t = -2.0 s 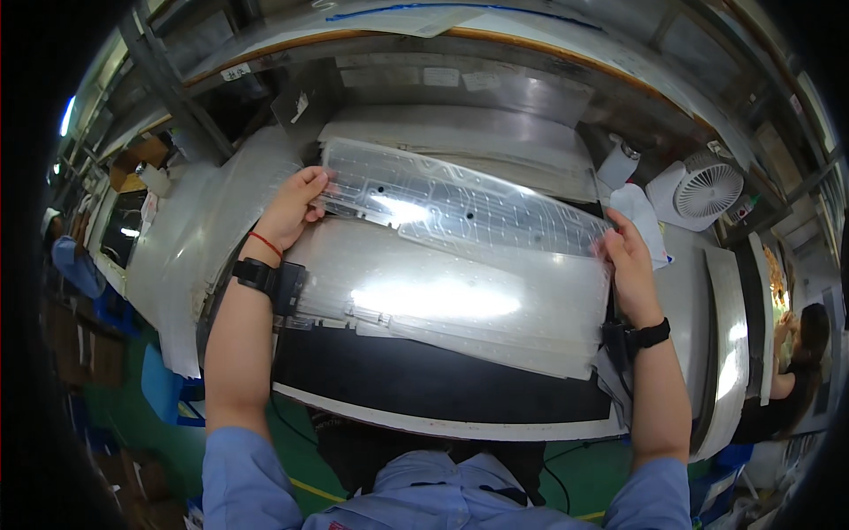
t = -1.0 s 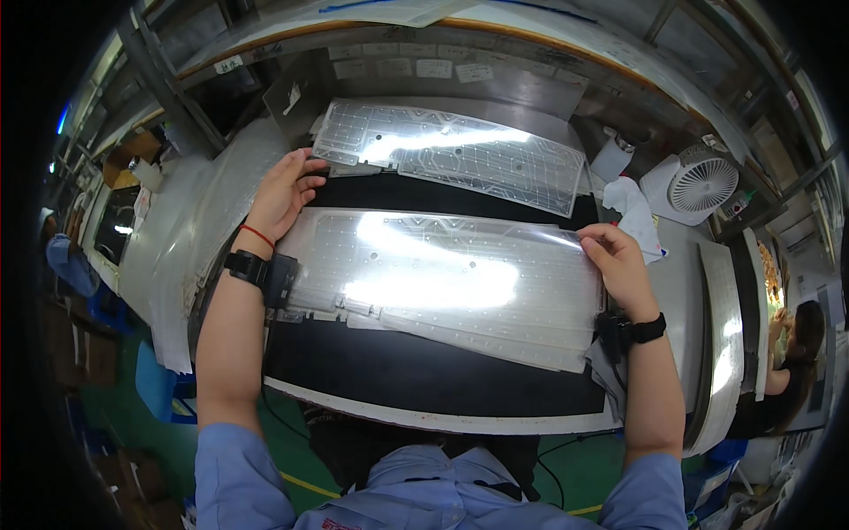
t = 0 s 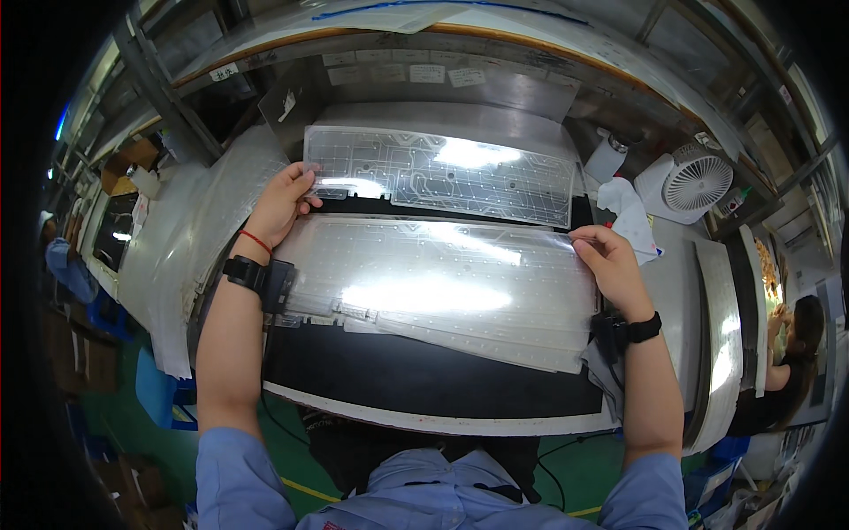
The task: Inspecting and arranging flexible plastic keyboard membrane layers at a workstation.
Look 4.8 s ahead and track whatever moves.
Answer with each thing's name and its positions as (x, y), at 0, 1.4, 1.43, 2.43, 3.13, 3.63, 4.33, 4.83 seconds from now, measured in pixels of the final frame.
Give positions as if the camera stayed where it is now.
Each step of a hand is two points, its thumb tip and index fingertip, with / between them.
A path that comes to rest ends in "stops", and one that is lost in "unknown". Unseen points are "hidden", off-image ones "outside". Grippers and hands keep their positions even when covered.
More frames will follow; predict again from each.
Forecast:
clear keyboard membrane sheet: (446, 269) (442, 178) (442, 178) (445, 147) hidden hidden hidden hidden
clear keyboard membrane sheet: hidden (442, 280) (442, 280) (455, 225) (448, 182) (446, 147) hidden hidden
clear keyboard membrane sheet: hidden hidden hidden hidden (443, 278) (450, 261) (453, 207) (448, 147)
left hand: (311, 173)/(320, 171) (306, 167)/(316, 168) (307, 167)/(316, 168) (314, 166)/(328, 165) (304, 167)/(313, 167) (306, 163)/(324, 161) (311, 170)/(322, 167) (293, 159)/(308, 150)
right hand: (578, 246)/(571, 238) (574, 258)/(577, 218) (572, 263)/(574, 220) (588, 237)/(584, 226) (590, 231)/(584, 217) (585, 236)/(580, 230) (599, 224)/(595, 207) (563, 275)/(573, 246)

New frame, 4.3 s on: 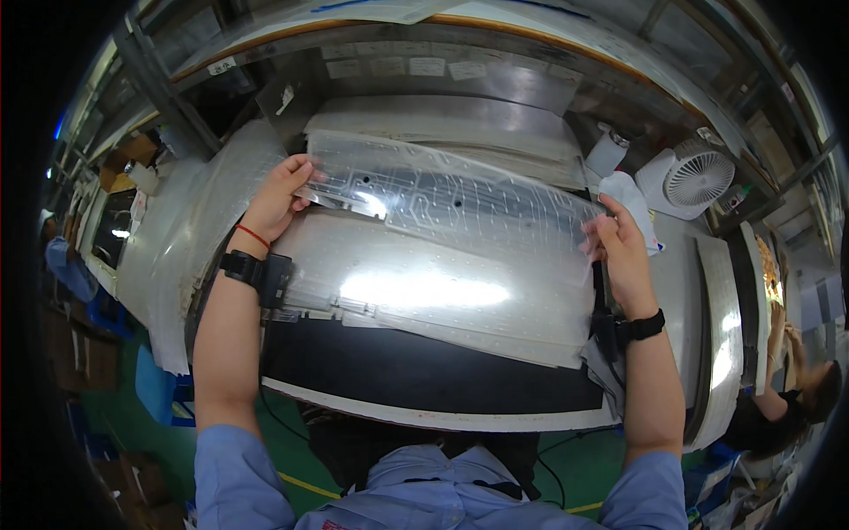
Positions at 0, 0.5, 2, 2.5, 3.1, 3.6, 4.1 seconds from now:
clear keyboard membrane sheet: (452, 200) (447, 140) hidden hidden hidden hidden hidden
stack of translucent membrane sheets: (438, 282) (438, 282) (444, 267) (438, 266) (442, 265) (448, 259) (448, 260)
left hand: (309, 163)/(319, 160) (290, 153)/(305, 143) (317, 183)/(320, 152) (307, 172)/(308, 141) (323, 181)/(328, 152) (326, 179)/(332, 162) (323, 168)/(330, 167)
right hand: (600, 218)/(595, 201) (563, 269)/(573, 240) (572, 257)/(579, 243) (565, 272)/(577, 242) (578, 252)/(578, 242) (584, 242)/(582, 236) (585, 235)/(582, 229)

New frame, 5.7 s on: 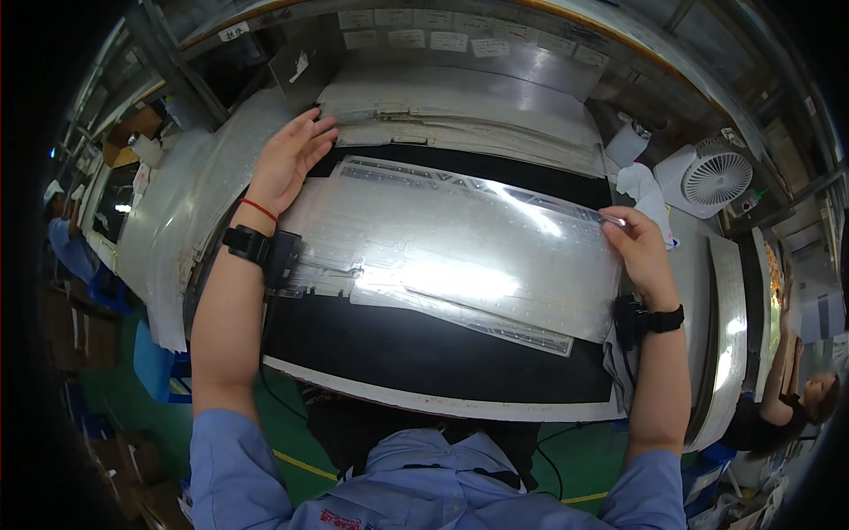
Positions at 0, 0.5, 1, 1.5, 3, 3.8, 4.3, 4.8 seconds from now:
clear keyboard membrane sheet: (478, 224) (470, 187) (473, 162) (484, 158) (475, 176) (462, 116) stops
clear keyboard membrane sheet: hidden hidden hidden hidden hidden (461, 230) (465, 231) (474, 206)
left hand: (305, 118)/(319, 112) (340, 143)/(352, 150) (321, 130)/(335, 132) (312, 127)/(326, 130) (323, 133)/(331, 129) (302, 122)/(317, 114) (315, 131)/(328, 125) (333, 143)/(348, 145)
right hand: (604, 232)/(600, 214) (615, 214)/(610, 201) (625, 205)/(614, 201) (651, 201)/(640, 201) (645, 207)/(645, 195) (593, 239)/(598, 216) (593, 248)/(592, 230) (615, 214)/(610, 210)

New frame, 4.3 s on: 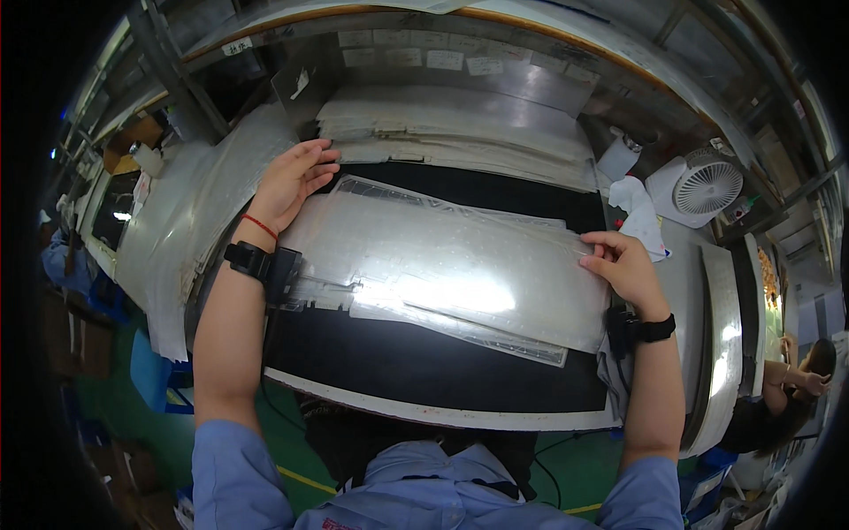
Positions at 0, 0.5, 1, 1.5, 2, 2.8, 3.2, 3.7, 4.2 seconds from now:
clear keyboard membrane sheet: (462, 246) (470, 222) (469, 198) (459, 133) (459, 133) (459, 133) hidden hidden hidden
clear keyboard membrane sheet: hidden hidden hidden hidden (456, 261) (468, 204) (465, 194) (460, 132) (460, 132)
clear keyboard membrane sheet: hidden hidden hidden hidden hidden hidden hidden (458, 258) (469, 210)
left hand: (315, 147)/(328, 142) (334, 159)/(348, 162) (327, 154)/(338, 155) (305, 138)/(318, 129) (310, 144)/(323, 135) (337, 165)/(350, 168) (325, 156)/(337, 158) (310, 140)/(322, 133) (335, 165)/(349, 170)
right hand: (587, 261)/(586, 244) (608, 228)/(603, 224) (616, 221)/(613, 209) (609, 227)/(606, 223) (589, 255)/(595, 238) (603, 233)/(600, 224) (598, 235)/(601, 210) (585, 262)/(582, 239) (599, 234)/(600, 219)

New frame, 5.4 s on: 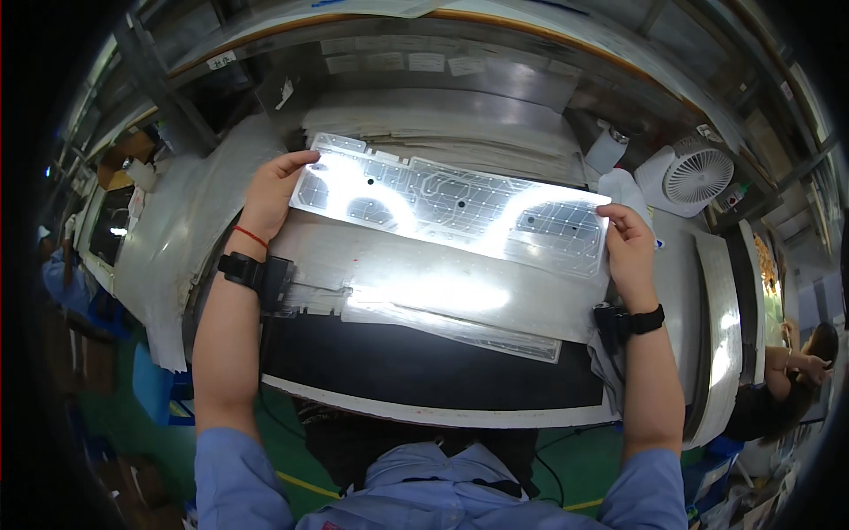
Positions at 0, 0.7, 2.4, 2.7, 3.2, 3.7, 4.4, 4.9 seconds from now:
clear keyboard membrane sheet: (451, 205) (456, 175) (445, 138) stops
clear keyboard membrane sheet: hidden hidden (462, 249) (463, 249) (463, 250) (462, 249) (448, 244) (450, 225)
left hand: (307, 168)/(316, 156) (306, 160)/(315, 160) (363, 245)/(357, 228) (362, 247)/(358, 226) (361, 246)/(357, 224) (362, 243)/(358, 218) (301, 156)/(312, 164) (357, 210)/(326, 151)
right hand: (604, 221)/(600, 207) (592, 222)/(588, 214) (581, 239)/(576, 224) stops

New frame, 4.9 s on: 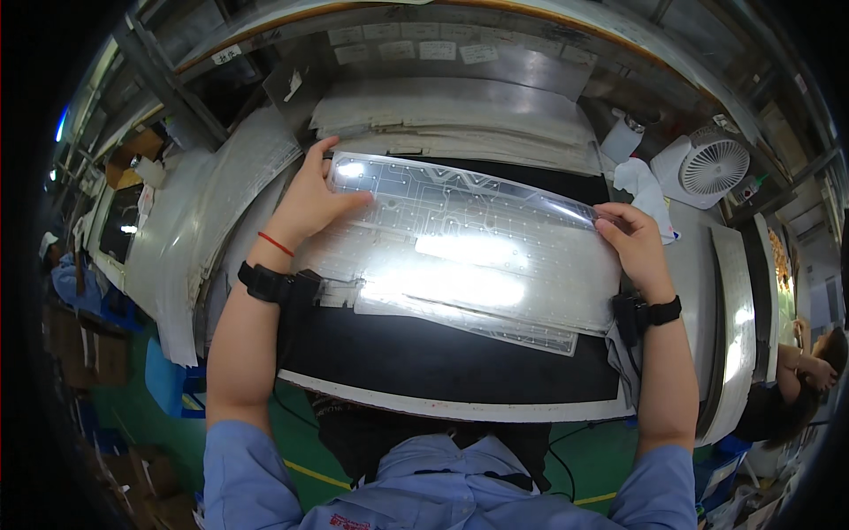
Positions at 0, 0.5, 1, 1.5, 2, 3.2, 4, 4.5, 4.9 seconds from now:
clear keyboard membrane sheet: (464, 215) (463, 212) (466, 204) (462, 197) (464, 188) (466, 189) hidden hidden hidden
left hand: (369, 200)/(337, 141) (334, 154)/(339, 151) (367, 184)/(347, 153) (314, 150)/(333, 158) (359, 180)/(351, 158) (330, 156)/(341, 167) (314, 146)/(326, 151) (368, 217)/(374, 195) (373, 221)/(376, 201)
right hand: (600, 225)/(595, 211) (599, 224)/(596, 210) (601, 222)/(597, 207) (599, 222)/(596, 207) (602, 220)/(598, 206) (599, 221)/(598, 201) (593, 239)/(588, 226) (599, 227)/(594, 215) (598, 227)/(593, 214)

